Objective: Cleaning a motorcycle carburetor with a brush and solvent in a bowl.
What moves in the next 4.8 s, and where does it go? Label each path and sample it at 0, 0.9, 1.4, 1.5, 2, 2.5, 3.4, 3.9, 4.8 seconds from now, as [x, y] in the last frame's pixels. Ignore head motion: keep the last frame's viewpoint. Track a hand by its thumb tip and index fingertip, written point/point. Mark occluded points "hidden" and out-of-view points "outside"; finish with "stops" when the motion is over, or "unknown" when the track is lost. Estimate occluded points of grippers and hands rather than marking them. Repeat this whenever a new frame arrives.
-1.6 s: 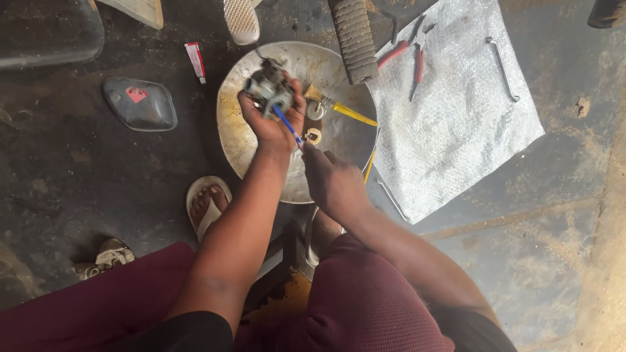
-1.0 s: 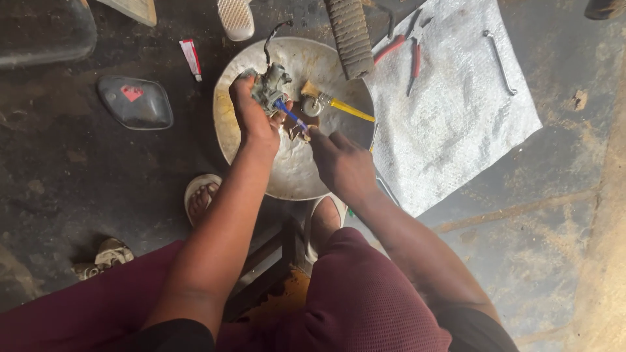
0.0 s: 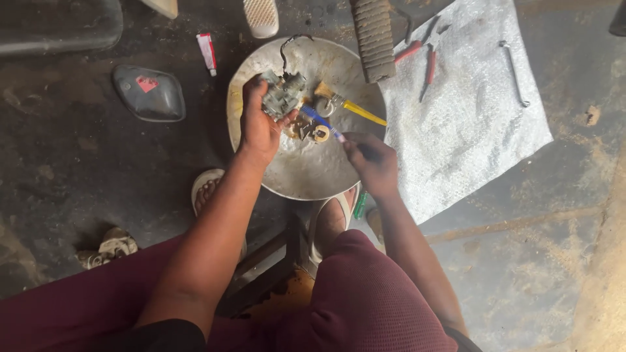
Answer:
grey metal carburetor: [282, 95] [305, 100] [299, 97] [297, 98] [296, 99] [303, 91] [286, 101] [294, 105] [295, 109]
blue and pink toothbrush: [333, 130] [328, 131] [332, 127] [334, 141] [319, 132] [324, 124] [350, 126] [339, 124] [335, 126]
left hand: [261, 85]/[268, 79] [277, 87]/[284, 79] [272, 82]/[280, 75] [272, 79]/[281, 79] [278, 87]/[275, 86] [284, 73]/[287, 83] [259, 79]/[282, 81] [273, 81]/[291, 90] [276, 88]/[290, 97]
right hand: [341, 145]/[338, 137] [336, 145]/[337, 136] [344, 149]/[346, 140] [345, 155]/[345, 145] [333, 153]/[334, 145] [338, 144]/[342, 134] [363, 142]/[362, 131] [351, 133]/[352, 124] [348, 149]/[347, 139]

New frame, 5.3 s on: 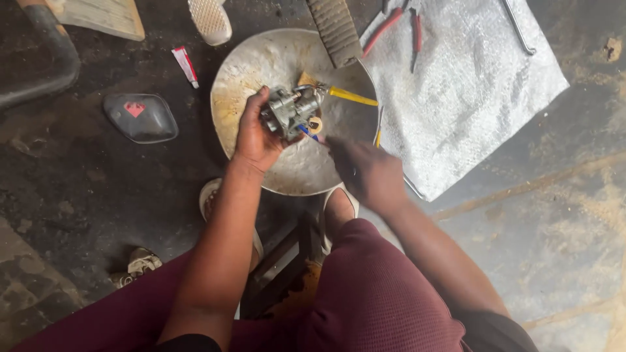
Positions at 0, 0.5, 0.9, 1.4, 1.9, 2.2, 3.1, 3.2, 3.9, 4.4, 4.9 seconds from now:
grey metal carburetor: [289, 110] [274, 116] [270, 114] [273, 110] [290, 114] [291, 119] [249, 102] [251, 99] [249, 102] [254, 110] [271, 126]
blue and pink toothbrush: [317, 139] [303, 143] [298, 140] [298, 141] [297, 141] [296, 145] [305, 125] [304, 126] [299, 133] [299, 147] [308, 137]
left hand: [258, 87]/[280, 92] [240, 104]/[260, 101] [237, 93]/[260, 96] [242, 90]/[265, 96] [269, 92]/[273, 95] [271, 96]/[274, 98] [217, 97]/[258, 88] [219, 97]/[264, 88] [214, 88]/[244, 75] [221, 98]/[251, 89] [246, 108]/[282, 100]
right hand: [331, 154]/[326, 137] [322, 163]/[316, 144] [317, 159]/[312, 141] [317, 160]/[310, 141] [300, 146]/[308, 145] [298, 146]/[303, 152] [323, 134]/[315, 124] [321, 137]/[318, 128] [320, 153]/[317, 137] [319, 163]/[316, 148] [333, 142]/[331, 131]

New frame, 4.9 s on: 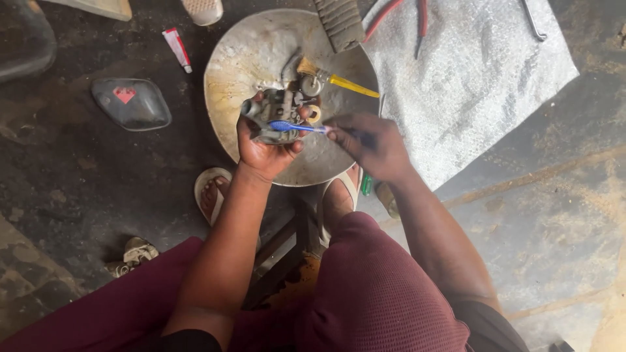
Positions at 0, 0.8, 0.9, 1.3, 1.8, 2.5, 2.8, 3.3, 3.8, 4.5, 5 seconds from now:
grey metal carburetor: [273, 115] [265, 117] [269, 120] [288, 114] [286, 110] [297, 106] [300, 106] [302, 102] [302, 96] [288, 98] [292, 106]
blue and pink toothbrush: [311, 128] [263, 95] stops
olive squeeze bottle with red nozzle: [387, 198] [387, 198] [387, 198] [409, 176] [301, 158] [84, 222] [31, 219] outside [126, 194] [200, 118] [206, 105]
left hand: [248, 96]/[285, 89] [244, 106]/[259, 92] [248, 110]/[265, 95] [263, 106]/[277, 89] [257, 99]/[279, 90] [264, 94]/[290, 88] [266, 94]/[294, 85] [269, 94]/[291, 82] [278, 91]/[291, 82] [288, 124]/[274, 82] [287, 122]/[278, 83]
right hand: [337, 135]/[336, 124] [393, 151]/[411, 150] [395, 173]/[418, 171] [428, 172]/[416, 168] [409, 150]/[519, 98] [323, 173]/[434, 79] [299, 183]/[364, 79] [295, 185]/[331, 89] [324, 165]/[424, 61] [371, 107]/outside [363, 89]/outside

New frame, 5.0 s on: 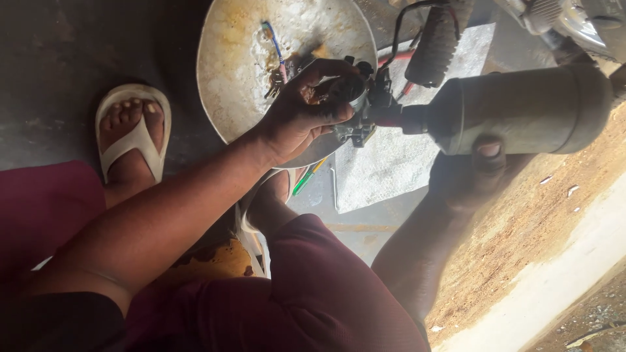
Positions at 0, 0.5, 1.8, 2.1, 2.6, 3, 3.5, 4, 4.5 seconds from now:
grey metal carburetor: [357, 103] [350, 102] [336, 99] [345, 111] [345, 110] [349, 107] [355, 116] [352, 122] [347, 118]
olive squeeze bottle with red nozzle: [511, 112] [505, 100] [537, 183] [537, 185] [523, 192] [529, 187] [532, 194] [536, 198] [542, 193]
left hand: [347, 115]/[351, 71] [346, 99]/[355, 70] [328, 111]/[329, 71] [346, 140]/[349, 93] [347, 139]/[358, 100] [354, 133]/[360, 88] [354, 139]/[358, 93] [353, 154]/[366, 115] [348, 142]/[352, 97]
right hand: [492, 149]/[526, 91] [489, 131]/[529, 81] [479, 187]/[602, 169] [480, 195]/[588, 160] [457, 202]/[540, 143] [464, 193]/[562, 154] [466, 203]/[558, 153] [475, 200]/[541, 153] [481, 197]/[591, 178]

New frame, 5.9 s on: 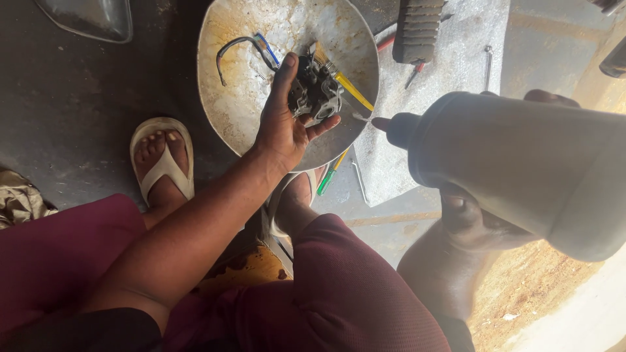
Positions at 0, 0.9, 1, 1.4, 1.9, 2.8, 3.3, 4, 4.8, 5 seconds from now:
grey metal carburetor: [315, 90] [318, 89] [316, 91] [322, 96] [325, 109] [259, 74] [298, 104] [297, 100] stops
olive squeeze bottle with red nozzle: [518, 168] [530, 172] [529, 174] [522, 170] [513, 154] [417, 148] [391, 116] [407, 120] [413, 113] [424, 113]
left hand: [288, 64]/[305, 65] [284, 70]/[322, 71] [286, 74]/[321, 73] [304, 90]/[325, 62] [323, 118]/[330, 74] [276, 88]/[266, 56] [290, 108]/[289, 67] stops
right hand: [453, 182]/[563, 118] [460, 183]/[569, 125] [458, 187]/[562, 125] [446, 184]/[548, 121] [460, 184]/[531, 130] [426, 159]/[422, 137] [397, 134]/[408, 112] [385, 148]/[466, 114] [387, 140]/[487, 108] [396, 139]/[496, 111]

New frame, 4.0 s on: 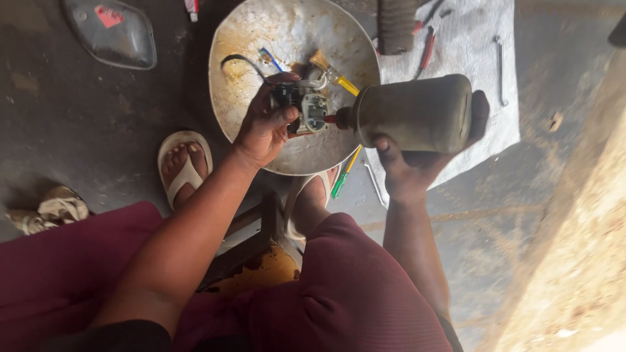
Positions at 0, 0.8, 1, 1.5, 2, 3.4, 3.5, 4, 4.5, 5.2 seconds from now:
grey metal carburetor: [301, 108] [296, 105] [298, 107] [299, 109] [298, 100] [312, 113] [314, 112] [309, 115] [312, 106] [316, 123]
olive squeeze bottle with red nozzle: [409, 114] [412, 106] [424, 104] [416, 103] [449, 110] [438, 90] [438, 91] [402, 90] [480, 111] [448, 140]
left hand: [295, 114]/[293, 77] [287, 113]/[293, 74] [289, 114]/[294, 75] [292, 117]/[296, 76] [283, 109]/[299, 74] [291, 80]/[305, 100] [295, 81]/[310, 96] [292, 83]/[306, 98] [292, 87]/[325, 77] [300, 93]/[325, 86]
right hand: [385, 144]/[478, 102] [384, 135]/[496, 91] [394, 134]/[507, 93] [385, 136]/[498, 91] [411, 143]/[531, 106] [409, 125]/[527, 70] [406, 123]/[517, 68] [389, 122]/[424, 81] [471, 145]/[484, 94] [466, 161]/[439, 127]

